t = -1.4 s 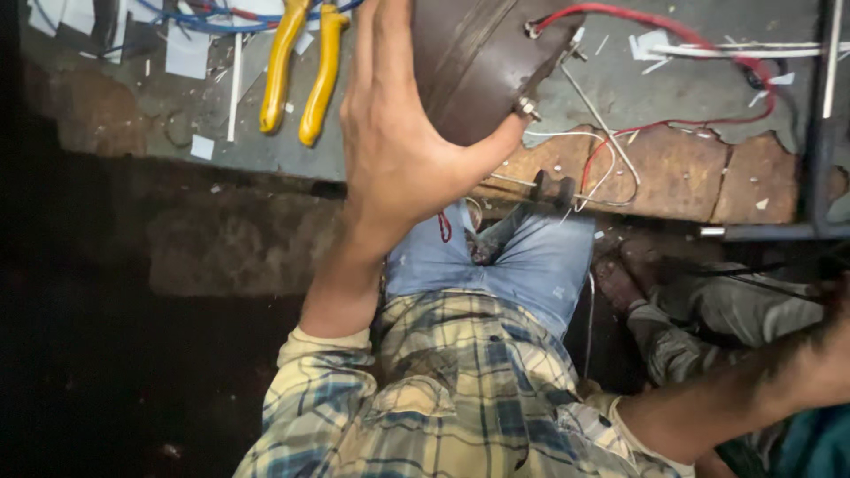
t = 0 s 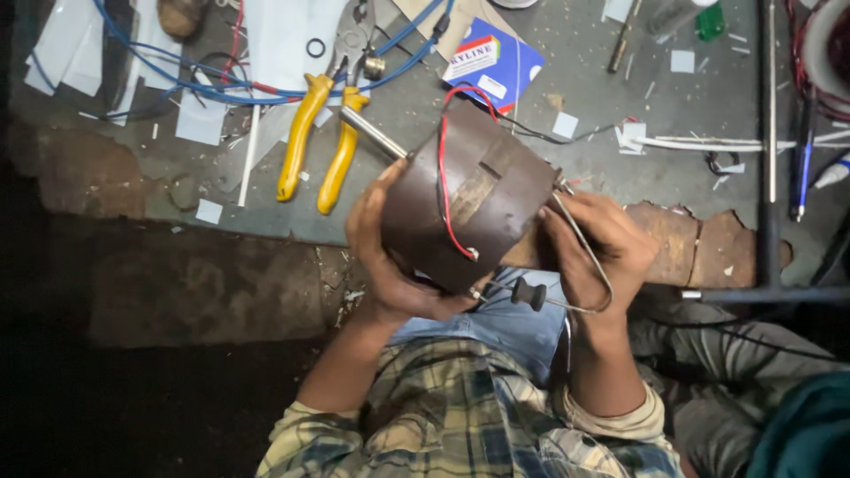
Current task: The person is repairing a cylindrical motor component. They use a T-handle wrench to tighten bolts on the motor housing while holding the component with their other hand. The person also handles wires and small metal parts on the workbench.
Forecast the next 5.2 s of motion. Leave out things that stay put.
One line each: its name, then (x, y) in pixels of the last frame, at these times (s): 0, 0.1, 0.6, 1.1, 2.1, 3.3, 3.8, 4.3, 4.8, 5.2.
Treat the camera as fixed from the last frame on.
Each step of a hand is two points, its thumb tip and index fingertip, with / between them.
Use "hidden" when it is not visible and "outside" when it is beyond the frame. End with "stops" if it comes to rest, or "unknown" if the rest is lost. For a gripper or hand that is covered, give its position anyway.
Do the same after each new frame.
left hand: (479, 291)/(374, 192) (477, 297)/(375, 194) (482, 293)/(372, 193) (482, 276)/(366, 193) (483, 278)/(361, 197) (484, 275)/(356, 197) (485, 275)/(362, 200) (486, 278)/(361, 198) (483, 286)/(357, 200) (488, 275)/(358, 202)
right hand: (548, 212)/(557, 196) (550, 212)/(559, 197) (541, 207)/(551, 192) (530, 207)/(544, 194) (532, 209)/(551, 195) (532, 208)/(549, 195) (529, 209)/(547, 196) (533, 206)/(549, 194) (519, 215)/(550, 193) (525, 211)/(549, 188)

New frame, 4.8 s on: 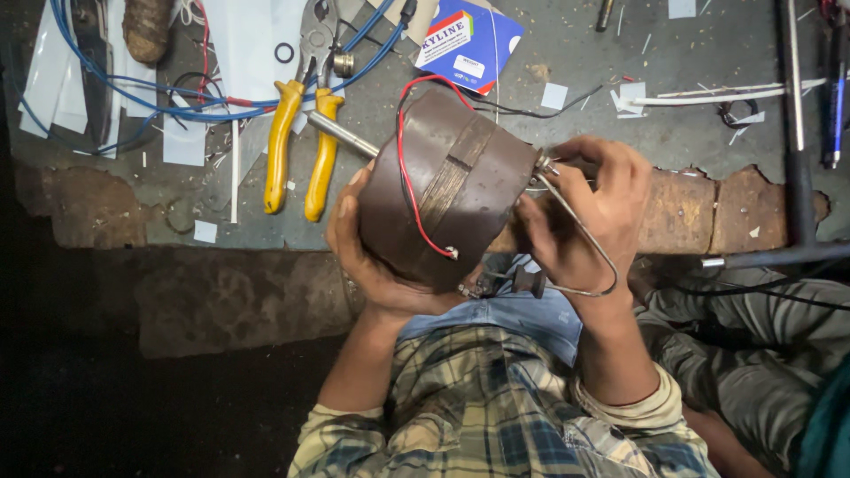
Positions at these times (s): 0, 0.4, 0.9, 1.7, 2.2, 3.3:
left hand: (485, 275)/(341, 205) (490, 263)/(343, 207) (488, 263)/(343, 206) (486, 272)/(339, 206) (483, 270)/(340, 212) (477, 291)/(335, 211)
right hand: (520, 196)/(550, 170) (525, 192)/(547, 165) (528, 184)/(542, 164) (530, 180)/(540, 166) (529, 191)/(548, 169) (526, 191)/(537, 166)

